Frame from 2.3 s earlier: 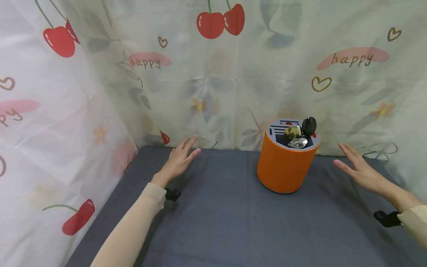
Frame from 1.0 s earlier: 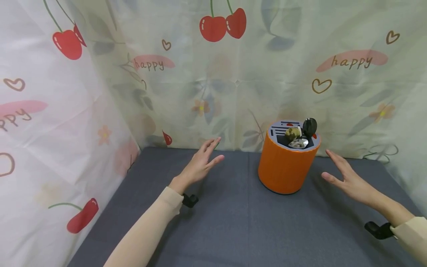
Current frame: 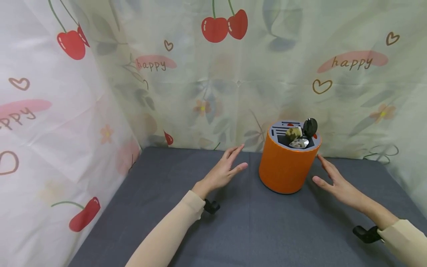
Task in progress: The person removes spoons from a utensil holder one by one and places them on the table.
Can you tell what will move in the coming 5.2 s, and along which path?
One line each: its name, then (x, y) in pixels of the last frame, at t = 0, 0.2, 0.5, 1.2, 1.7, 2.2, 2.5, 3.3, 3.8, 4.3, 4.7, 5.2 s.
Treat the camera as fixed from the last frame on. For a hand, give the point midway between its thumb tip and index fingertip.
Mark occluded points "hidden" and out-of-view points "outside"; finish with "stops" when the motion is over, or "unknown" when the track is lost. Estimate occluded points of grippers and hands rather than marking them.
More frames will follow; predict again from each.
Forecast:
orange utensil holder: (288, 159) (288, 159) (288, 159) (288, 159) (288, 159) (288, 159) (288, 159) (289, 160) (289, 160) (288, 160) (287, 157) (277, 154)
right hand: (312, 164) (311, 164) (311, 164) (307, 164) (307, 164) (306, 165) (305, 164) (301, 165) (301, 165) (301, 165) (299, 163) (288, 159)

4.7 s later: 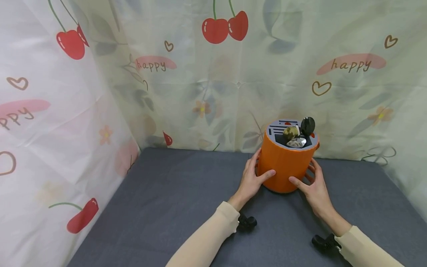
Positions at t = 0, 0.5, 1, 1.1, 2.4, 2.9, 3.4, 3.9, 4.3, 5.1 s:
orange utensil holder: (286, 158) (276, 155) (260, 153) (257, 153) (219, 152) (213, 151) (209, 152) stops
left hand: (265, 158) (255, 155) (241, 153) (238, 153) (203, 152) (197, 151) (194, 152) (194, 153) (193, 154) (190, 151)
right hand: (298, 164) (288, 160) (273, 158) (270, 158) (237, 156) (233, 159) (224, 158) (223, 158) (224, 157) (233, 156)

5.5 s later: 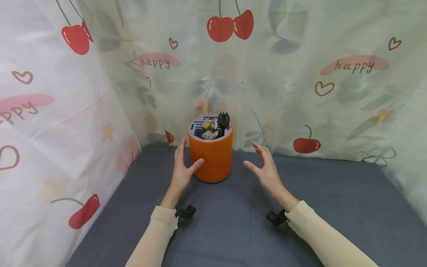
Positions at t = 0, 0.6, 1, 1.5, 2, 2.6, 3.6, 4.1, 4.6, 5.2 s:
right hand: (246, 152) (260, 148) (259, 146) (256, 144) (254, 142) (252, 137) (245, 126) (241, 122) (238, 121) (231, 115)

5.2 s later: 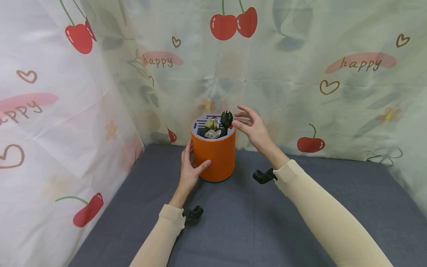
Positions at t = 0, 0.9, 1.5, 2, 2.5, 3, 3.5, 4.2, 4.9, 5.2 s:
black spoon: (226, 121) (226, 122) (227, 119) (230, 111) (234, 106) (243, 100) (254, 106) (258, 133) (260, 163) (258, 174)
right hand: (235, 114) (224, 118) (226, 114) (229, 106) (235, 97) (249, 86) (256, 89) (257, 112) (259, 138) (258, 147)

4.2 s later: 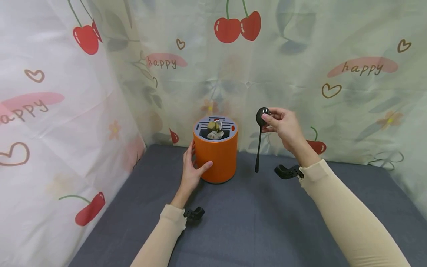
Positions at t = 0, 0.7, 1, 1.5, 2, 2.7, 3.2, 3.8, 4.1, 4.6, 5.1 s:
black spoon: (260, 134) (261, 164) (260, 175) (261, 181) (260, 187) (260, 192) stops
right hand: (259, 114) (261, 140) (259, 149) (260, 156) (259, 163) (258, 168) (257, 168) (258, 168) (260, 167) (264, 164) (262, 154)

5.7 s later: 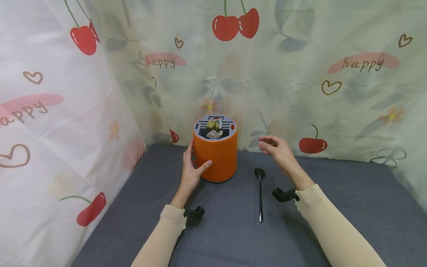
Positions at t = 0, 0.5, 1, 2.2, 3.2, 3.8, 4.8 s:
right hand: (257, 141) (253, 133) (249, 124) (232, 119) (223, 116) (220, 119) (220, 112)

